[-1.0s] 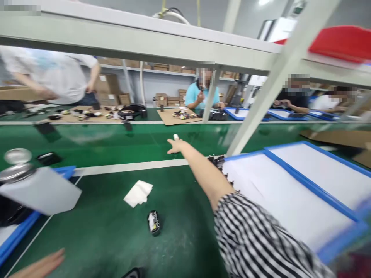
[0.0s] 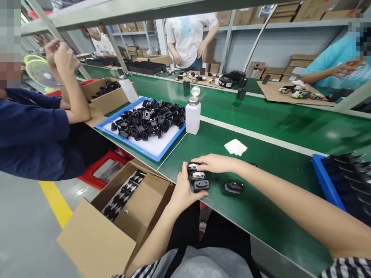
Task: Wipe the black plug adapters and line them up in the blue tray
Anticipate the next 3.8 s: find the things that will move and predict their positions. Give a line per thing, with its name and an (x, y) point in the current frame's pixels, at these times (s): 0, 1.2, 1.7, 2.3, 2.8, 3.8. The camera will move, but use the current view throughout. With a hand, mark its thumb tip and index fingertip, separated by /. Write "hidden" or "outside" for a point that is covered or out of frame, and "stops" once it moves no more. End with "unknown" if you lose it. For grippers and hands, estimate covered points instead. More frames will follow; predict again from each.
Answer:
white wiping cloth: (236, 147) (236, 147) (233, 143) (209, 136) (241, 143) (226, 135)
black adapter body with circuit board: (193, 167) (199, 151) (210, 144) stops
black adapter body with circuit board: (254, 165) (201, 144) (210, 139) stops
black adapter body with circuit board: (198, 176) (202, 159) (212, 151) stops
black plug adapter: (201, 185) (209, 169) stops
left hand: (205, 191)/(183, 160) (199, 165)/(194, 139) (205, 162)/(196, 130) (212, 154)/(201, 124) stops
right hand: (196, 167)/(189, 162) (205, 147)/(198, 137) (236, 147)/(240, 146) (214, 139)/(205, 133) (241, 136)/(236, 137) (228, 131)/(226, 133)

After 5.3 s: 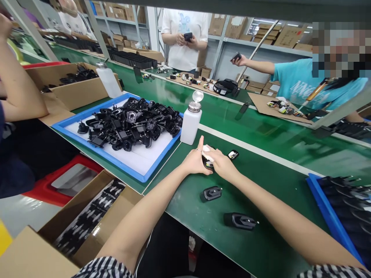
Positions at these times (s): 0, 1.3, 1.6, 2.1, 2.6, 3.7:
white wiping cloth: (208, 151) (242, 175) stops
black adapter body with circuit board: (233, 155) (211, 148) stops
black two-pin plug cap: hidden hidden hidden hidden (206, 142) (213, 144)
left hand: (211, 171)/(202, 135) (212, 180)/(204, 138) (199, 182)/(199, 150) (149, 140)/(148, 144) (203, 136)/(199, 142) (208, 149)/(213, 143)
right hand: (212, 159)/(200, 154) (213, 144)/(208, 147) (207, 147)/(206, 148) (214, 143)/(209, 140) (205, 139)/(202, 140) (214, 147)/(211, 144)

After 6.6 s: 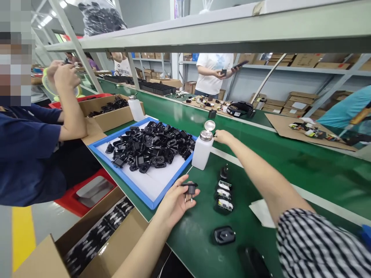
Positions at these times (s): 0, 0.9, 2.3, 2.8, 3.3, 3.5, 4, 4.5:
black adapter body with circuit board: (223, 195) (223, 195) (223, 195) (223, 195) (223, 195) (223, 195) (231, 203) (238, 203)
black two-pin plug cap: (189, 188) (227, 182) (223, 185) stops
black two-pin plug cap: hidden hidden hidden (175, 155) (223, 190) (231, 196) (232, 196) (237, 197)
left hand: (190, 187)/(188, 177) (221, 184)/(225, 175) (195, 185)/(195, 179) (182, 162)/(182, 148) (232, 207)/(231, 186) (221, 215)/(221, 197) (218, 205)/(223, 193) (228, 204)/(230, 195)
right hand: (211, 139)/(213, 138) (230, 186)/(226, 182) (229, 189)/(225, 177) (244, 190)/(238, 179) (246, 202)/(245, 195) (241, 201)/(238, 197) (236, 200)/(234, 196) (236, 203)/(235, 198)

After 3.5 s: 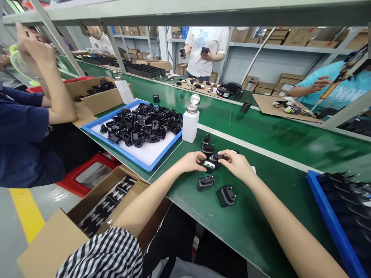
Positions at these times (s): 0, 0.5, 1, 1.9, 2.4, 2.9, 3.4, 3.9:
black adapter body with circuit board: (209, 165) (209, 165) (209, 165) (209, 165) (209, 165) (209, 165) (210, 173) (211, 172)
black two-pin plug cap: hidden hidden hidden hidden (160, 131) (204, 165) (212, 168) (212, 168)
left hand: (205, 170)/(205, 159) (202, 164)/(207, 156) (210, 162)/(212, 157) (191, 154)/(192, 150) (161, 135)/(162, 130) (202, 173)/(207, 163) (209, 175)/(211, 165) (209, 178)/(212, 163)
right hand: (220, 159)/(218, 157) (217, 159)/(215, 157) (217, 162)/(217, 159) (216, 162)/(213, 153) (228, 152)/(224, 145) (221, 167)/(219, 163) (216, 170)/(211, 163) (215, 173)/(209, 163)

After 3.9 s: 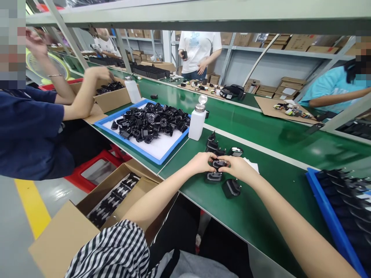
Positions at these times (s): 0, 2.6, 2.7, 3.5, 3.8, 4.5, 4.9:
white wiping cloth: (252, 166) hidden (249, 166) (272, 171) (291, 200) (280, 204) (256, 199)
black adapter body with circuit board: (207, 114) (207, 114) (207, 114) (207, 114) (262, 193) (258, 196) (238, 196)
left hand: (216, 171)/(217, 158) (223, 186)/(218, 169) (217, 182)/(214, 165) (219, 187)/(222, 176) (263, 202)/(256, 189) (259, 203)/(256, 195) (241, 205)/(239, 194)

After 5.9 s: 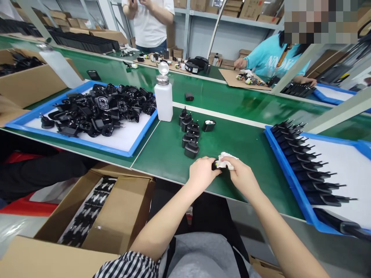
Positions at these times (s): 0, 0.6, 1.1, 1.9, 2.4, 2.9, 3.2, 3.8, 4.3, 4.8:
white wiping cloth: (226, 161) (224, 160) (225, 161) (234, 146) (227, 150) stops
black adapter body with circuit board: (217, 164) (217, 166) (217, 166) (218, 165) (185, 161) (183, 159) (183, 159) (183, 159) (185, 159) (187, 164)
black adapter body with circuit board: (190, 97) (190, 97) (190, 97) (190, 97) (225, 104) (218, 110) (213, 115) (203, 139) stops
black two-pin plug cap: hidden hidden hidden hidden hidden (104, 129) (108, 130) (162, 146) (188, 150) (186, 161)
left hand: (219, 170)/(216, 163) (220, 170)/(215, 163) (220, 170)/(214, 163) (216, 171)/(213, 163) (183, 170)/(182, 158) (103, 133)/(98, 128) (111, 135)/(107, 127) (161, 150)/(164, 141) (185, 164)/(181, 152) (187, 169)/(185, 156)
right hand: (232, 168)/(220, 160) (233, 168)/(219, 161) (232, 167)/(218, 161) (234, 141)/(233, 140) (218, 101)/(229, 100) unknown

